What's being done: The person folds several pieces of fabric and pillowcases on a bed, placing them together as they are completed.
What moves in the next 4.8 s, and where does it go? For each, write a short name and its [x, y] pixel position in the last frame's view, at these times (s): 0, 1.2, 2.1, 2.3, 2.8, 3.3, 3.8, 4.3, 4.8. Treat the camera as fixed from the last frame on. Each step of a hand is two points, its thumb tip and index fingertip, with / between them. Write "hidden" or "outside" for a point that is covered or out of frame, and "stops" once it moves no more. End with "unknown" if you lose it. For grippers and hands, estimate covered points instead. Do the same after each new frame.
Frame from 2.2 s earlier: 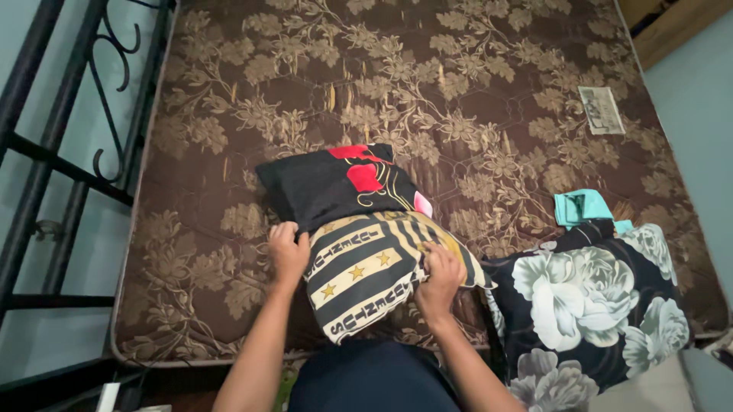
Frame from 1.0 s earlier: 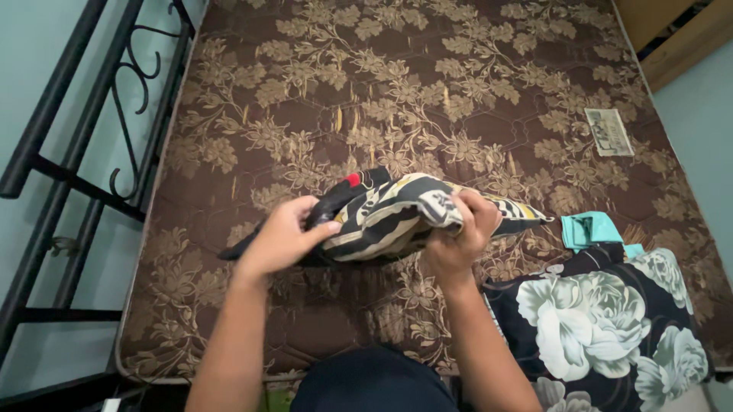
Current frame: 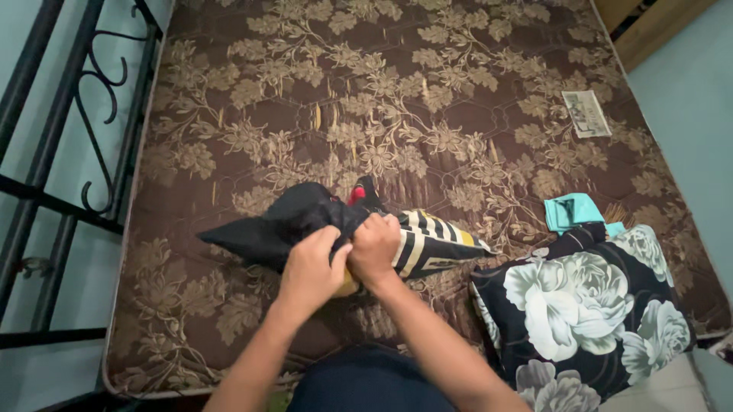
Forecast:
black strawberry-print pillowcase: [298, 223] [304, 222] [285, 231] [283, 236] [255, 240] [250, 234] [456, 272] [441, 264] [442, 271]
striped Juventus pillow: [412, 244] [393, 249] [368, 257] [385, 258] [350, 261] [353, 262] [425, 259] [417, 311] [422, 323]
left hand: [349, 248]/[338, 239] [347, 254]/[337, 247] [303, 256]/[300, 263] [319, 275]/[311, 283] [288, 244]/[291, 236] [293, 235]/[298, 215] [351, 290]/[325, 270] [403, 372]/[381, 347] [372, 338]/[356, 334]
right hand: [343, 232]/[346, 229] [406, 263]/[409, 235] [338, 273]/[345, 260] [324, 248]/[331, 249] [333, 279]/[341, 252] [407, 260]/[399, 255] [455, 228]/[451, 201] [388, 368]/[397, 318] [447, 325]/[448, 318]

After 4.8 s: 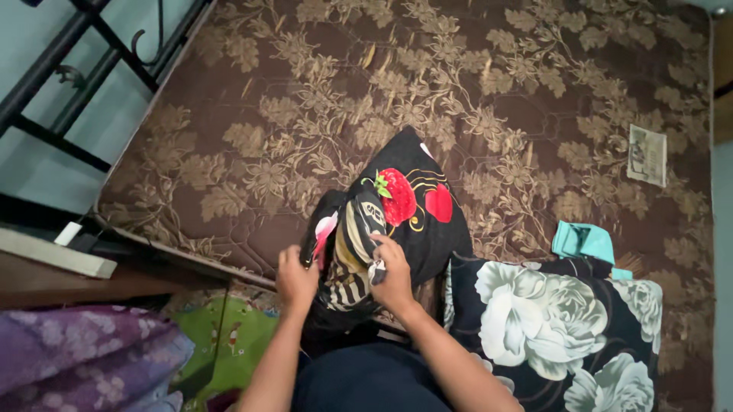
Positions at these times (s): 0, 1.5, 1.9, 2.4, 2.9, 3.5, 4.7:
black strawberry-print pillowcase: [401, 229] [349, 213] [345, 208] [332, 206] [329, 204] [325, 207] [337, 204]
striped Juventus pillow: [353, 254] [315, 210] [323, 249] [292, 214] [308, 223] hidden hidden
left hand: [311, 260]/[299, 250] [296, 217]/[289, 212] [287, 212]/[282, 214] [246, 203]/[240, 183] [239, 197]/[245, 198] [235, 209]/[230, 209] [313, 195]/[308, 203]
right hand: [375, 267]/[377, 258] [290, 226]/[291, 220] [282, 237]/[286, 217] [305, 241]/[311, 247] [324, 259]/[329, 263] [310, 233]/[316, 249] [331, 237]/[339, 247]

